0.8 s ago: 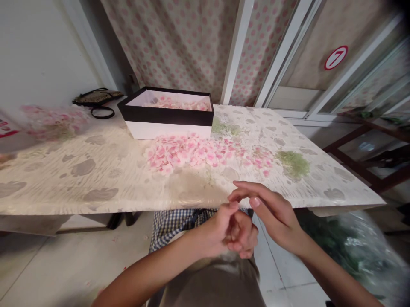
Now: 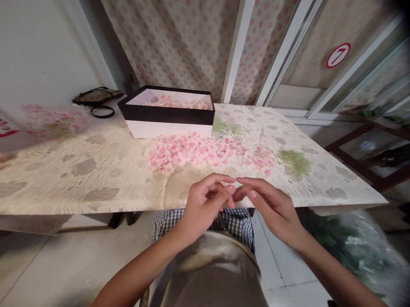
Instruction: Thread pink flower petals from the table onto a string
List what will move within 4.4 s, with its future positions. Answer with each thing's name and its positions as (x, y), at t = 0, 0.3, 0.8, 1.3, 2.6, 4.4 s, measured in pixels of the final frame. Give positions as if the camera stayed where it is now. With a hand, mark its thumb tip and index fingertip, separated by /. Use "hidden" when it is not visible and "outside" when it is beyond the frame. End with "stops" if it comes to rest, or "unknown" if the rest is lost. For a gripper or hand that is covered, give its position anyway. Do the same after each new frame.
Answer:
left hand: (236, 186)/(236, 184) (237, 187)/(236, 184) (238, 189)/(232, 200) (238, 183)/(222, 217) (223, 171)/(216, 205) (250, 232)/(255, 198)
right hand: (248, 194)/(237, 181) (246, 190)/(237, 185) (239, 192)/(246, 207) (250, 185)/(255, 219) (249, 179)/(259, 219) unknown

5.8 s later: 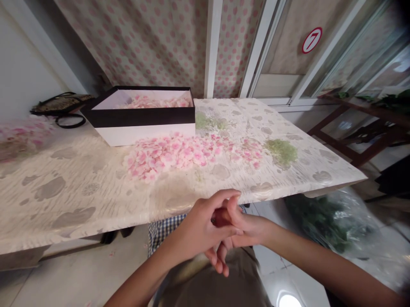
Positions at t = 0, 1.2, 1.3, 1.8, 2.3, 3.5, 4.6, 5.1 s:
left hand: (239, 228)/(241, 197) (239, 226)/(234, 192) (239, 227)/(232, 192) (237, 225)/(223, 199) (241, 223)/(223, 202) (205, 184)/(218, 191) (232, 207)/(230, 193) (241, 224)/(239, 187)
right hand: (229, 191)/(207, 254) (230, 188)/(195, 238) (229, 188)/(191, 233) (219, 189)/(192, 233) (219, 189)/(195, 230) (229, 184)/(202, 233) (231, 184)/(215, 232) (233, 185)/(215, 236)

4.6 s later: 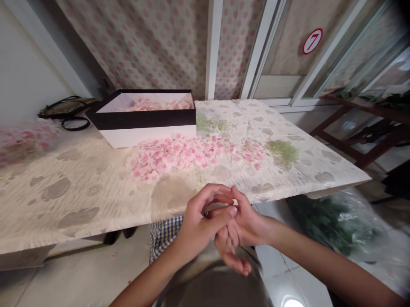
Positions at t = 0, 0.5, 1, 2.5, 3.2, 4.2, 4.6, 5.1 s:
pink flower petal: hidden hidden hidden hidden hidden (242, 156) (234, 162) (231, 180)
left hand: (233, 207)/(230, 194) (242, 224)/(239, 188) (247, 241)/(251, 204) (247, 228)/(239, 199) (192, 175)/(194, 173) (209, 145)/(211, 153) (213, 164)/(221, 167) (213, 176)/(221, 164)

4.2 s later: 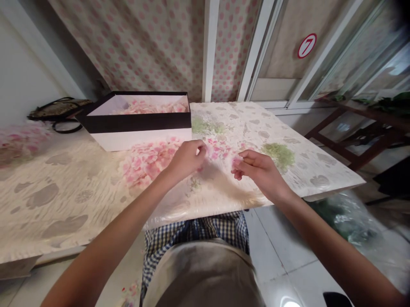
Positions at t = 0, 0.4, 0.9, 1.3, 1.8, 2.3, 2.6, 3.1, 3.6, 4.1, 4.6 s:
pink flower petal: (236, 162) (228, 169) (225, 188) (217, 190) (218, 197) (219, 197) (218, 197) (153, 168) (147, 171) (176, 179) (197, 190)
left hand: (204, 150)/(206, 158) (207, 171)/(215, 173) (207, 183)/(215, 171) (221, 199)/(208, 169) (217, 195)/(205, 174) (219, 199)/(205, 175) (218, 200)/(204, 176) (157, 170)/(128, 152) (151, 171)/(120, 154) (175, 180)/(149, 161) (196, 190)/(174, 169)
right hand: (234, 162)/(236, 166) (230, 167)/(235, 171) (224, 188)/(227, 188) (220, 195)/(222, 178) (221, 197)/(222, 178) (222, 197)/(223, 176) (221, 198)/(222, 177) (222, 178)/(217, 178) (218, 179)/(216, 182) (215, 185)/(207, 186) (214, 196)/(210, 196)

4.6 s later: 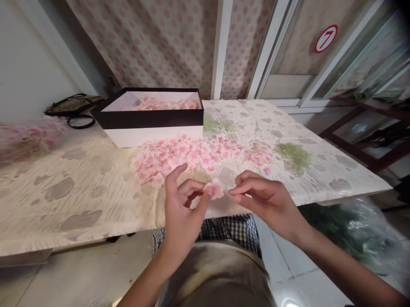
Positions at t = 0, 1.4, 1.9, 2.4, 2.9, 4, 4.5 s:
pink flower petal: (214, 189) (247, 159) (242, 140) (238, 121) (235, 105) (262, 266) (260, 271)
left hand: (212, 189)/(189, 167) (205, 201)/(199, 172) (200, 189)/(206, 178) (205, 192)/(213, 185) (203, 190)/(210, 183) (242, 249)/(246, 259) (238, 254)/(250, 264)
right hand: (233, 196)/(229, 196) (244, 161)/(252, 164) (215, 124)/(217, 125) (214, 123)/(215, 121) (229, 99)/(233, 106) (271, 253)/(260, 272) (270, 259)/(255, 275)

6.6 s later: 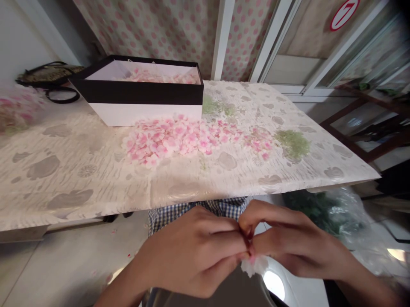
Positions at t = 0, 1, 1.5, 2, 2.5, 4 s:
pink flower petal: (254, 263) (264, 218) (230, 165) (230, 169) (224, 162) (226, 168)
thin pale green string: hidden (244, 227) (219, 168) (220, 172) hidden hidden
pink flower petal: hidden hidden hidden hidden (231, 135) (235, 190)
left hand: (241, 249)/(247, 263) (229, 213)/(234, 215) (210, 175)/(212, 176) (213, 174)/(216, 174) (215, 177)/(220, 177) (232, 192)/(225, 204)
right hand: (265, 244)/(255, 271) (262, 214)/(260, 217) (250, 147)/(245, 145) (243, 130)/(237, 127) (229, 132)/(225, 136) (239, 186)/(238, 173)

